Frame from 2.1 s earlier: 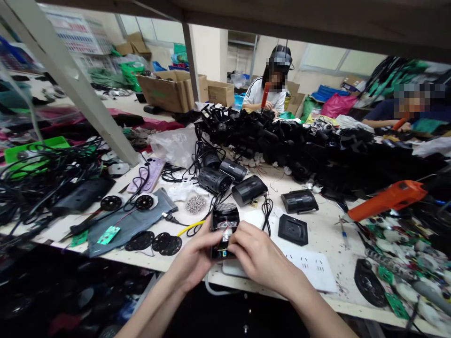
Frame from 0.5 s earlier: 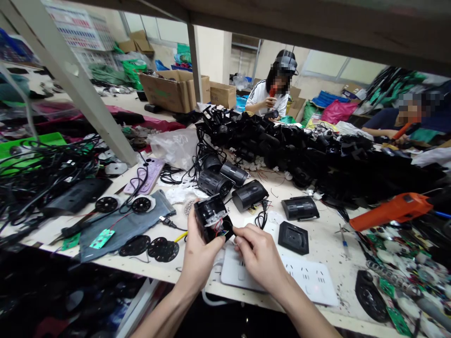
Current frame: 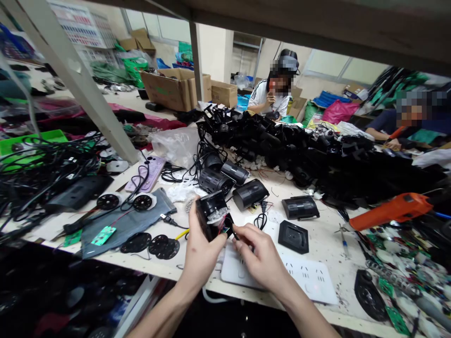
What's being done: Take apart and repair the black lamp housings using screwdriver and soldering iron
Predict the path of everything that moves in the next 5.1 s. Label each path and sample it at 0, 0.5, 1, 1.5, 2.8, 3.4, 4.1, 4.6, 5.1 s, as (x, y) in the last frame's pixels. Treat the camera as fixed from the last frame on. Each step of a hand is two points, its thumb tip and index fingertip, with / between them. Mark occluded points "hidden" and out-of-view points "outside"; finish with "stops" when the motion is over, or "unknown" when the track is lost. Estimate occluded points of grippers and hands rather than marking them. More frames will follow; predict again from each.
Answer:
black lamp housing with wiring: (214, 216) (217, 217) (220, 218) (234, 225) (237, 233) (237, 235) (225, 234) (236, 255) outside
black power cord with plug: (260, 220) (263, 220) (260, 221) (266, 220) (266, 220) (266, 220) (256, 239) (282, 254) outside
left hand: (226, 231)/(198, 197) (226, 235)/(214, 201) (223, 230)/(219, 208) (248, 243)/(232, 211) (235, 230)/(235, 215) (238, 230)/(234, 216) (230, 233)/(224, 217) (240, 258)/(232, 234) outside
right hand: (239, 241)/(228, 232) (245, 246)/(227, 237) (242, 246)/(234, 227) (245, 224)/(233, 210) (242, 237)/(236, 242) (241, 242)/(237, 248) (271, 220)/(256, 214) (291, 222)/(279, 216) (354, 294)/(341, 288)

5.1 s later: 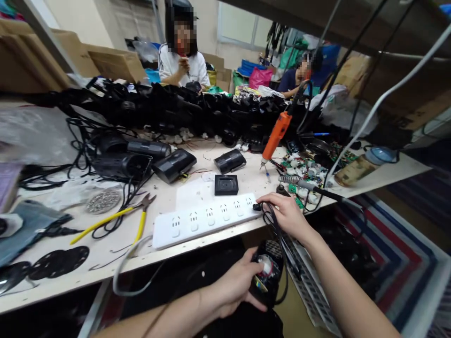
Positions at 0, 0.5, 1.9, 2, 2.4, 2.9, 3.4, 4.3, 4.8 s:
black lamp housing with wiring: (267, 272) (266, 265) (259, 279) (259, 279) (258, 280) (257, 278) (257, 279) (255, 275) (255, 275)
black power cord with plug: (280, 238) (268, 226) (266, 223) (266, 223) (266, 223) (267, 223) stops
left hand: (268, 263)/(269, 251) (261, 248)/(272, 260) (257, 262)/(263, 271) (257, 263)/(263, 272) (257, 263)/(261, 273) (256, 263)/(258, 270) (256, 262)/(261, 271) (252, 258)/(259, 269) (252, 259)/(259, 271)
right hand: (265, 201)/(257, 202) (257, 197)/(247, 199) (252, 197)/(244, 198) (252, 196)/(244, 198) (252, 196)/(244, 197) (252, 196)/(244, 196) (255, 196)/(248, 199) stops

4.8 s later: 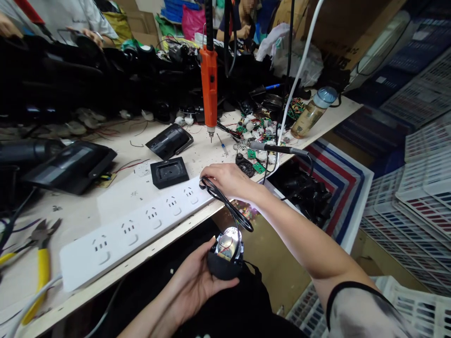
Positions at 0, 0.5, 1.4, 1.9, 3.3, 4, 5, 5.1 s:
black lamp housing with wiring: (226, 253) (226, 257) (231, 252) (231, 253) (91, 224) (92, 221) (84, 220) (76, 217)
curved black housing cover: (169, 141) (169, 141) (169, 141) (169, 141) (169, 141) (160, 147) (93, 159) (138, 156)
black power cord with plug: (225, 202) (225, 202) (228, 198) (228, 201) (128, 221) stops
left hand: (220, 241)/(230, 247) (219, 242)/(230, 248) (226, 238)/(232, 241) (228, 235)/(237, 243) (57, 222)/(88, 204) (60, 221)/(94, 211) (39, 218)/(83, 200) (32, 223)/(71, 203)
right hand: (207, 178)/(201, 182) (209, 177)/(202, 182) (206, 178)/(202, 182) (206, 179)/(203, 183) (161, 127)/(168, 121) (151, 151)/(164, 140) (109, 186)/(96, 138) (139, 177)/(135, 142)

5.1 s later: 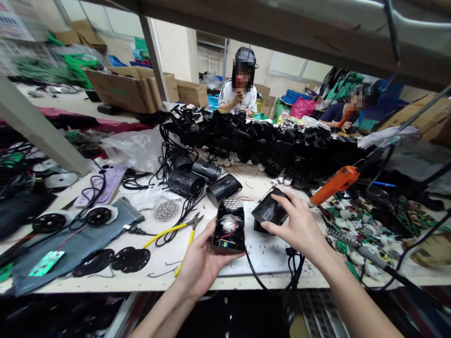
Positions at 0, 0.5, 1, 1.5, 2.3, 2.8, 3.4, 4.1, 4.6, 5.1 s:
black lamp housing with wiring: (229, 228) (224, 222) (226, 221) (229, 219) (234, 218) (234, 220) (238, 222) (240, 221) (236, 223) (240, 229)
curved black housing cover: (271, 208) (263, 208) (263, 208) (263, 208) (263, 208) (263, 208) (263, 208) (263, 208) (261, 210) (242, 214)
black power cord with plug: (295, 275) (295, 275) (291, 252) (293, 254) (297, 254) (298, 255) (299, 255) (298, 301) stops
left hand: (219, 222)/(227, 216) (213, 221)/(218, 208) (218, 221)/(216, 207) (224, 218)/(223, 205) (228, 217)/(229, 207) (226, 217)/(232, 213) (229, 218)/(240, 216) (229, 217)/(244, 218) (226, 218)/(239, 220) (231, 222)/(245, 223)
right hand: (264, 221)/(270, 196) (245, 254)/(245, 240) (247, 239)/(237, 236) (246, 238)/(237, 237) (252, 239)/(244, 232) (257, 245)/(242, 234) (255, 244)/(247, 240) (263, 225)/(256, 226) (255, 214)/(263, 196) (243, 245)/(244, 198)

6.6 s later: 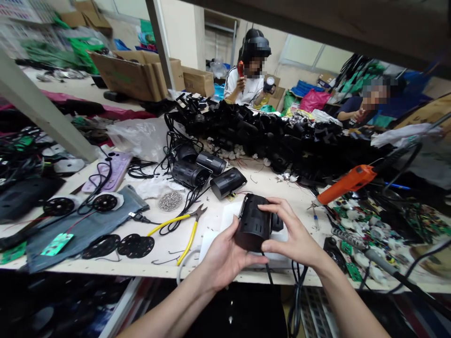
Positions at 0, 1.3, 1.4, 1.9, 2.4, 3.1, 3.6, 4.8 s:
black lamp housing with wiring: (252, 231) (259, 247) (263, 252) outside (279, 337) outside outside outside
curved black housing cover: (254, 220) (260, 237) (264, 242) outside (280, 330) (286, 334) outside outside
black power cord with plug: (298, 284) (298, 284) (298, 284) (293, 277) (298, 277) (299, 276) (301, 277) (292, 267)
left hand: (237, 216)/(260, 221) (261, 245)/(262, 241) (264, 248)/(267, 246) (276, 327)/outside (295, 318)/(283, 314) (297, 320)/outside (294, 318)/outside (294, 330)/(266, 283)
right hand: (259, 245)/(258, 209) (266, 214)/(268, 206) (286, 226)/(284, 216) (301, 258)/(292, 240) (292, 254)/(285, 239) (294, 255)/(286, 240) (293, 254)/(286, 239) (298, 256)/(288, 239)

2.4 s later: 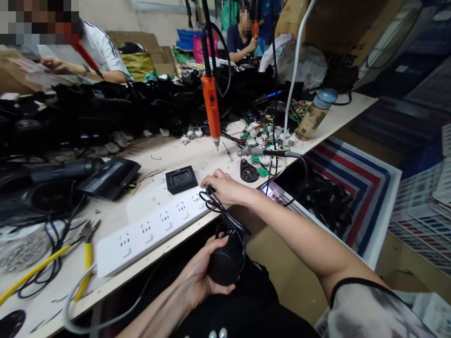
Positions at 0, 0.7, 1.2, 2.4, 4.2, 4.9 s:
black lamp housing with wiring: (225, 259) (233, 256) (232, 259) (198, 278) (136, 199) (136, 198)
curved black housing cover: (227, 253) (234, 250) (234, 253) (201, 269) (134, 193) (134, 193)
black power cord with plug: (223, 209) (222, 207) (223, 207) (212, 206) (151, 222) (151, 222)
orange electric screwdriver: (211, 107) (211, 107) (211, 107) (211, 107) hidden (116, 128)
left hand: (230, 237)/(229, 241) (237, 236)/(240, 251) (234, 237)/(239, 252) (198, 252)/(190, 236) (126, 199)/(133, 182) (138, 207)/(141, 179)

